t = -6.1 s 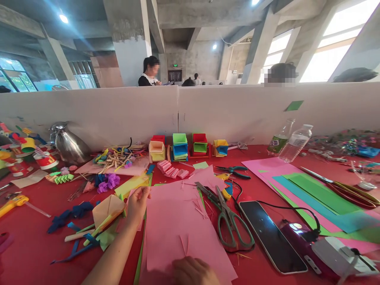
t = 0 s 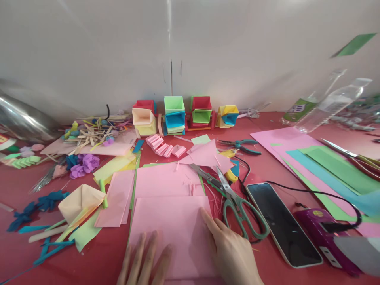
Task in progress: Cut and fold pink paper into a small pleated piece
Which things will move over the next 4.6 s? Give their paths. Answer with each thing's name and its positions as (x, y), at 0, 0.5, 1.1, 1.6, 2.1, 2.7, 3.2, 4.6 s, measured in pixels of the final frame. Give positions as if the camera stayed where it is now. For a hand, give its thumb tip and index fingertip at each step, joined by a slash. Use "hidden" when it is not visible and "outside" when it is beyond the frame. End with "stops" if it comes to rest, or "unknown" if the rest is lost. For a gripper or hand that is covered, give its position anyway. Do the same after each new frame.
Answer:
right hand: (216, 231)/(202, 210) (216, 229)/(202, 210) (214, 229)/(202, 210) (213, 228)/(202, 209) (212, 226)/(203, 210) outside/(184, 277) outside/(216, 280) (186, 221)/(185, 197)

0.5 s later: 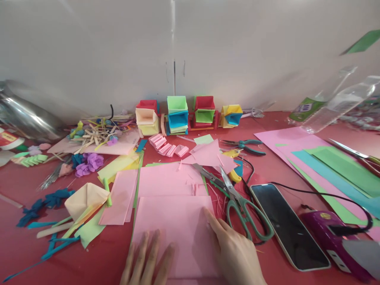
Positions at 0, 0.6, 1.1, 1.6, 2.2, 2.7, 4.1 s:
right hand: (218, 230)/(204, 210) (217, 230)/(205, 210) (216, 229)/(204, 210) (214, 227)/(206, 210) outside/(186, 277) outside/(219, 281) (189, 221)/(188, 197)

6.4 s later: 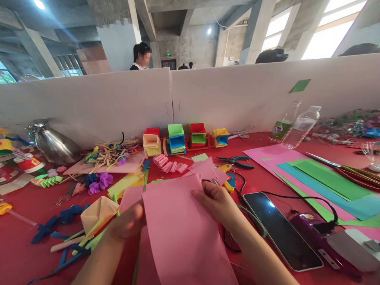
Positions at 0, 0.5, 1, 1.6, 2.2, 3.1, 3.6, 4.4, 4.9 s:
pink paper sheet: (181, 230) (173, 251) (168, 247) (177, 240) (173, 225) (178, 221) (187, 248) (169, 240) (169, 234)
green-handled scissors: (229, 206) (229, 206) (229, 206) (229, 206) (229, 206) (229, 206) (229, 206) (236, 192) (229, 179)
left hand: (138, 199)/(158, 190) (174, 210)/(169, 218) (155, 194)/(152, 200) (130, 183)/(133, 187) (157, 191)/(157, 183) (153, 189)/(155, 178) (187, 275)/(195, 214) (181, 249)/(178, 209) (176, 242)/(169, 213)
right hand: (193, 191)/(193, 197) (174, 215)/(179, 223) (187, 219)/(193, 227) (207, 219)/(208, 225) (180, 272)/(172, 263) (198, 223)/(201, 242) (206, 232)/(197, 228) (241, 202)/(241, 196) (223, 199)/(223, 195)

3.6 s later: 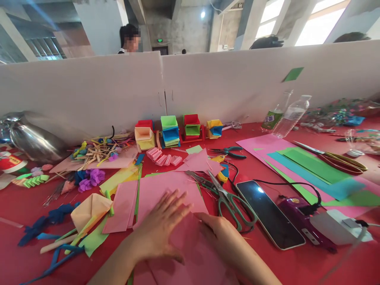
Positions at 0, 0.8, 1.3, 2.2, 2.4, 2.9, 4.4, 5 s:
pink paper sheet: (183, 237) (165, 231) (165, 225) (161, 216) (163, 216) (164, 213) (164, 214) (166, 219)
green-handled scissors: (224, 196) (230, 182) (224, 169) stops
green and black utility knife: (206, 184) (206, 184) (207, 185) (231, 230) (232, 243) (230, 252) (224, 264) (221, 261)
left hand: (184, 262)/(191, 204) (178, 238)/(174, 200) (172, 232)/(165, 205) (161, 198)/(161, 179) (170, 250)/(176, 201) (173, 251)/(178, 201) (182, 237)/(192, 214) unknown
right hand: (202, 221)/(193, 218) (234, 191)/(235, 185) (218, 189)/(217, 185) (240, 241)/(238, 235) (246, 257)/(238, 240) (243, 263)/(231, 243) (236, 262)/(222, 245) (237, 264)/(223, 246)

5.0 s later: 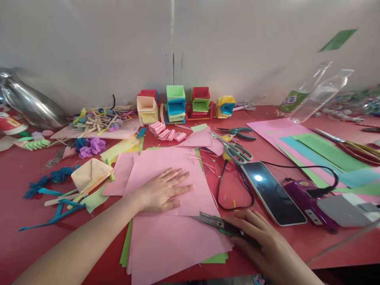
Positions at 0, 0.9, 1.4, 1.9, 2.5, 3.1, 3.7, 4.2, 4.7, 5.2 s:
pink paper sheet: (167, 190) (170, 197) hidden hidden hidden hidden hidden (170, 196) (170, 196) hidden
green and black utility knife: (228, 227) (238, 224) (239, 226) (233, 226) (230, 228) (228, 231) (222, 230) (230, 230) (221, 233) (217, 231)
right hand: (236, 235)/(223, 218) (243, 229)/(231, 213) (246, 232)/(232, 215) (242, 231)/(228, 215) (239, 234)/(226, 218) (236, 239)/(224, 223) (232, 238)/(219, 224) (238, 237)/(226, 221) (227, 239)/(216, 223) (224, 238)/(212, 225)

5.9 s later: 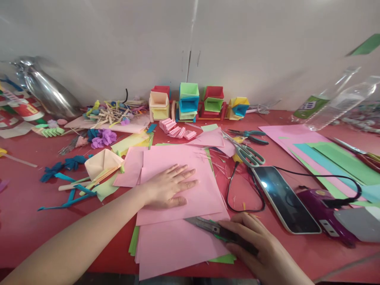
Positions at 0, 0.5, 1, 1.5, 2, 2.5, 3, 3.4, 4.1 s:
green and black utility knife: (220, 231) (217, 232) (211, 232) (207, 231) (203, 232) (199, 232) (194, 232) (197, 241) (259, 226)
right hand: (229, 239)/(216, 225) (226, 239)/(213, 225) (220, 240)/(208, 224) (214, 240)/(203, 224) (210, 240)/(200, 225) (208, 242)/(195, 227) (203, 241)/(192, 227) (208, 250)/(196, 233) (268, 242)/(261, 221)

